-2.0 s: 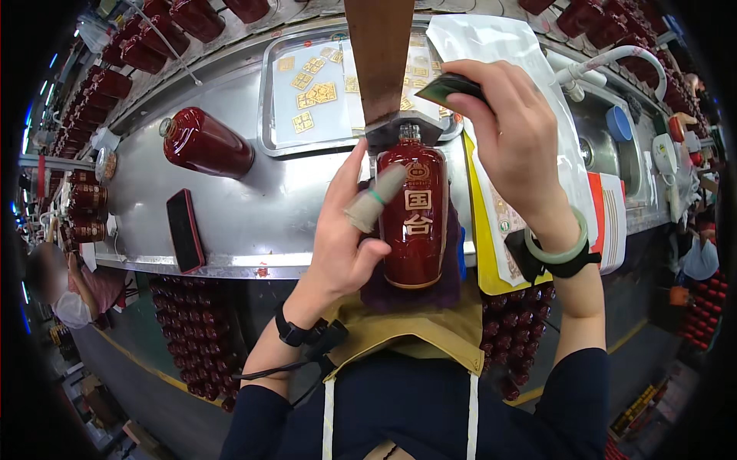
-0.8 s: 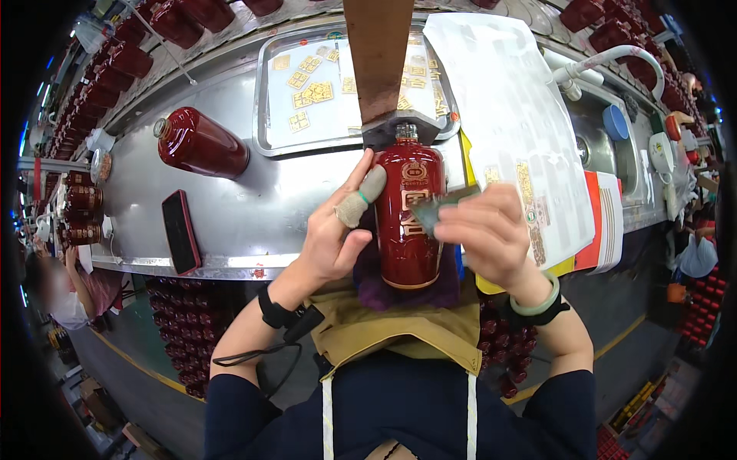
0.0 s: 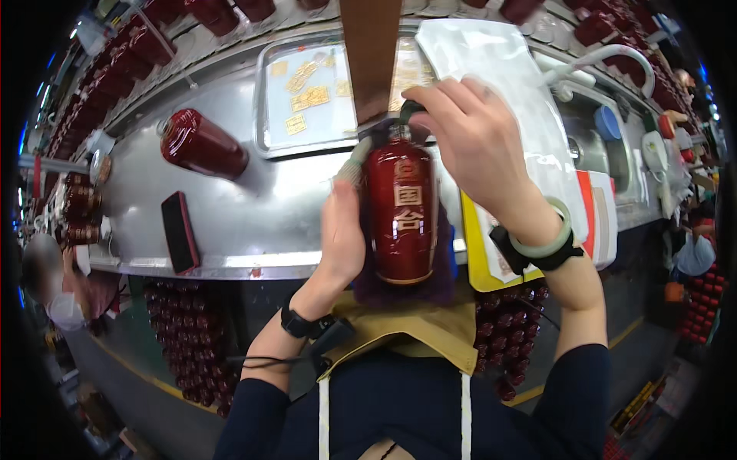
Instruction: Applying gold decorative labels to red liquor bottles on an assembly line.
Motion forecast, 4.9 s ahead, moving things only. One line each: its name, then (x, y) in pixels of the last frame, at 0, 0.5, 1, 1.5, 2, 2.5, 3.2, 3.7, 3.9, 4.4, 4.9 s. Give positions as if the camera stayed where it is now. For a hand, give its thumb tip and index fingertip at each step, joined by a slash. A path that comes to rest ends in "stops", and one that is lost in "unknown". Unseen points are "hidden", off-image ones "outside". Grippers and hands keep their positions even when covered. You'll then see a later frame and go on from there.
dark green scraper card: (412, 114) (562, 153) (578, 153) hidden hidden hidden hidden hidden (579, 157) (537, 206) (466, 276)
gold label strip with green emblem: (522, 214) (522, 214) (522, 214) (517, 206) (522, 203) (522, 215) (536, 161) (559, 139) (553, 144) (455, 175) (409, 245)
left hand: (335, 179)/(368, 145) (376, 217)/(379, 151) (285, 232)/(311, 173) (291, 229)/(320, 165) (297, 238)/(320, 170) (300, 238)/(325, 171) (289, 242)/(313, 175) (276, 238)/(313, 174) (395, 188)/(406, 137) (402, 192)/(406, 148) (371, 242)/(356, 227)
right hand: (419, 120)/(417, 100) (534, 143)/(551, 151) (568, 151)/(565, 139) (518, 238)/(483, 214) (512, 225)/(489, 195) (520, 204)/(504, 166) (554, 137)/(565, 141) (573, 125)/(576, 131) (565, 131)/(566, 131) (538, 146)/(524, 141) (467, 237)/(466, 237)

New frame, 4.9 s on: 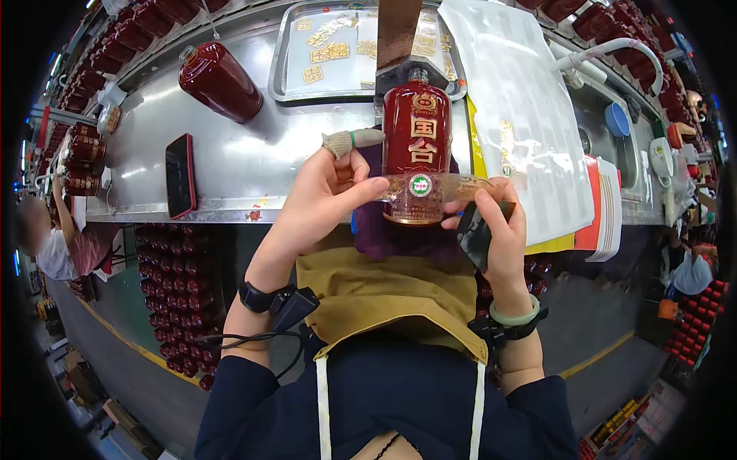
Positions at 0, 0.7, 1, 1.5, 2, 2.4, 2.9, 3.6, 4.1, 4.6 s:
dark green scraper card: (478, 232) (490, 194) (486, 194) (484, 191) (482, 192) (482, 193) (483, 192) (483, 193) (483, 193) (491, 189)
left hand: (383, 181)/(369, 167) (384, 179)/(378, 150) (383, 178)/(375, 148) (383, 177)/(374, 142) (385, 180)/(375, 143) (384, 179)/(375, 148) (385, 179)/(374, 143) stops
right hand: (481, 190)/(480, 191) (452, 199)/(456, 192) (454, 187)/(455, 189) (450, 181)/(449, 184) (449, 183)/(451, 186) (448, 183)/(452, 187) (447, 183)/(452, 187) (447, 185)/(452, 188) (447, 185)/(452, 188) (455, 178)/(470, 175)

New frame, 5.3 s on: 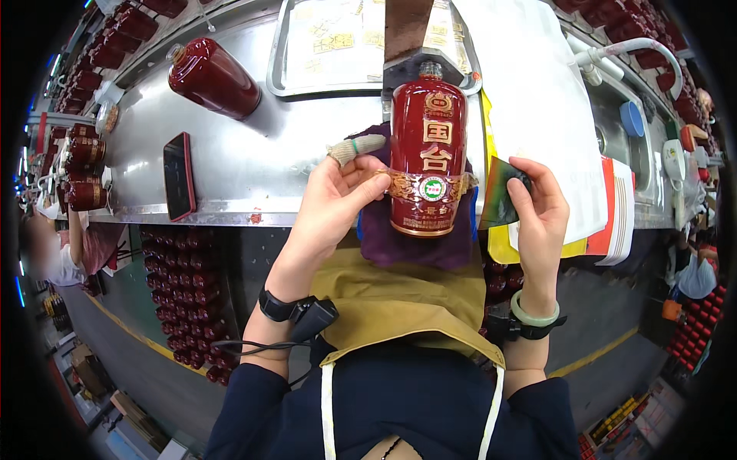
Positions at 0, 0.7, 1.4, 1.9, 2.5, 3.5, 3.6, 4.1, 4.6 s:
dark green scraper card: (503, 191) (497, 192) (498, 186) (486, 187) (449, 227) hidden hidden hidden (491, 189)
left hand: (385, 180)/(377, 143) (426, 200)/(385, 139) (402, 193)/(378, 140) unknown
right hand: (512, 181)/(511, 161) (507, 180)/(498, 171) (502, 190)/(509, 173) (442, 192)/(467, 151) (457, 263)/(445, 254) (424, 241)/(481, 156) (422, 229)/(476, 152) (428, 232)/(472, 145) (449, 187)/(461, 149)

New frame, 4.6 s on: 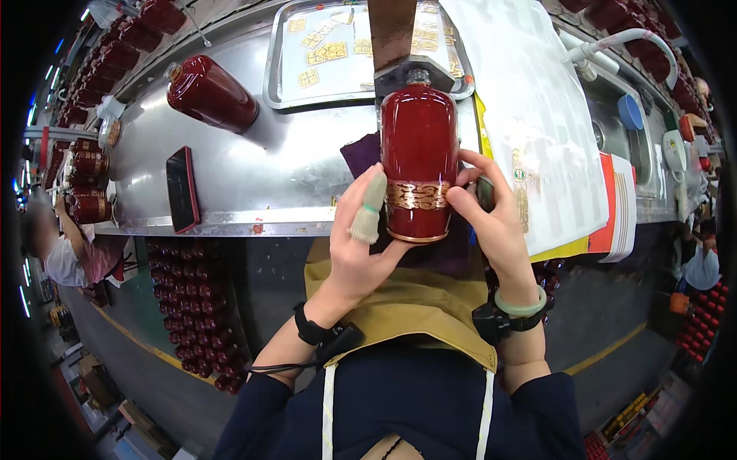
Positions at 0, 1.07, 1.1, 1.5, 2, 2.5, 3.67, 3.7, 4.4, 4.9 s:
dark green scraper card: (485, 192) (489, 180) (490, 181) (486, 190) (475, 196) (470, 209) (466, 209) (466, 209) (475, 212) (472, 211)
gold label strip with green emblem: (417, 195) (420, 201) (421, 201) (415, 198) (418, 197) (420, 197) (413, 198) (413, 198) (432, 200) (435, 198)
left hand: (416, 232)/(386, 178) (433, 248)/(445, 198) (434, 248)/(444, 195) (417, 226)/(379, 158) (420, 234)/(380, 153) (421, 197)/(378, 139) (425, 193)/(381, 137) (423, 193)/(381, 137) (424, 239)/(390, 159) (431, 202)/(385, 141)
right hand: (443, 192)/(454, 154) (497, 172)/(490, 147) (499, 171)/(499, 145) (494, 181)/(497, 163) (486, 185)/(488, 167) (478, 196)/(481, 176) (474, 199)/(479, 179) (474, 199)/(479, 179) (484, 202)/(491, 181) (482, 201)/(488, 180)

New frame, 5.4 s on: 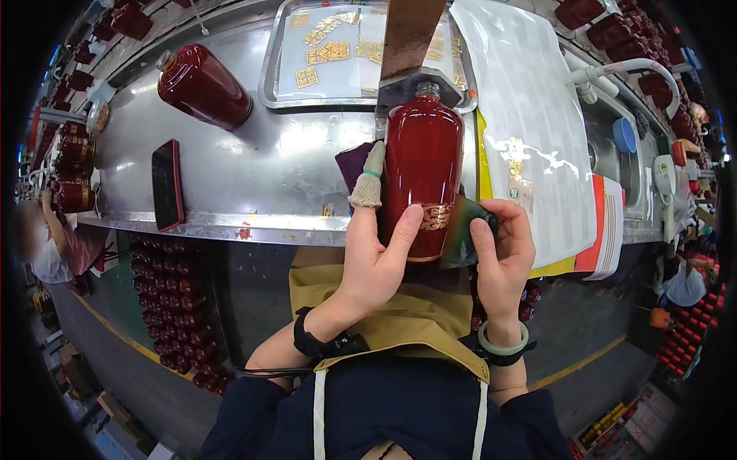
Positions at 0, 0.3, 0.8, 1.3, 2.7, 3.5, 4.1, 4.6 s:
dark green scraper card: (465, 231) (448, 231) (508, 185) (456, 161) (430, 221) (512, 208) (474, 213) (458, 233)
gold label strip with green emblem: (433, 216) (420, 215) (445, 216) (428, 215) (411, 212) (411, 210) (420, 207) (419, 206)
left hand: (414, 210)/(384, 150) (391, 204)/(380, 153) (429, 260)/(428, 199) (425, 246)/(370, 167) (410, 241)/(384, 167) (414, 246)/(441, 233) (387, 249)/(386, 215) (399, 238)/(383, 186)
right hand: (476, 222)/(483, 202) (451, 220)/(460, 203) (507, 184)/(525, 152) (439, 217)/(427, 195) (444, 250)/(429, 249) (524, 207)/(545, 183) (479, 208)/(492, 195) (452, 276)/(440, 258)

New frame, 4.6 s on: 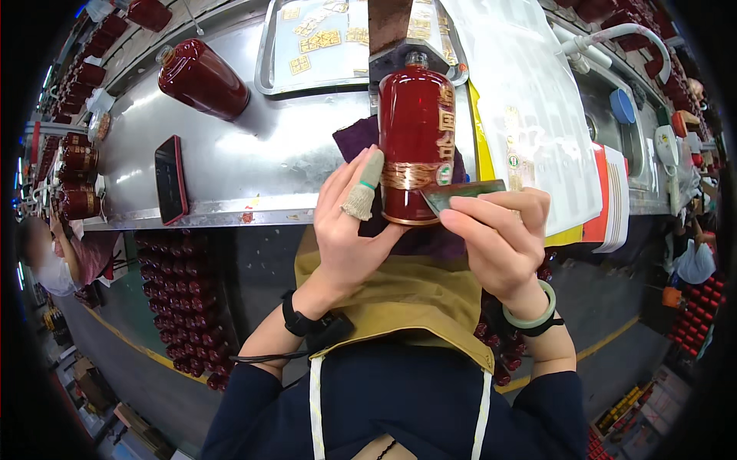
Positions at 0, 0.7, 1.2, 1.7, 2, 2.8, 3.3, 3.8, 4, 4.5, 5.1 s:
dark green scraper card: (458, 195) (414, 236) (424, 212) (394, 205) (402, 186) (419, 240) (508, 196) (506, 159) (501, 154) (425, 201) (440, 190)
gold label strip with green emblem: (419, 176) (422, 183) (433, 180) (407, 176) (410, 176) (423, 178) (412, 175) (420, 178) (418, 177) (429, 177) (411, 180)
left hand: (402, 211)/(381, 157) (407, 215)/(382, 155) (416, 213)/(387, 156) (408, 211)/(375, 145) (398, 219)/(380, 159) (389, 217)/(393, 195) (407, 218)/(440, 211) (407, 212)/(424, 164) (414, 213)/(435, 172) (403, 208)/(386, 154) (401, 215)/(384, 159)
right hand: (456, 241)/(442, 221) (450, 237)/(435, 226) (437, 237)/(424, 219) (422, 197)/(415, 176) (426, 191)/(412, 181) (436, 250)/(434, 245) (520, 190)/(523, 170) (512, 158)/(523, 131) (508, 158)/(519, 133) (449, 229)/(436, 210) (460, 219)/(445, 198)

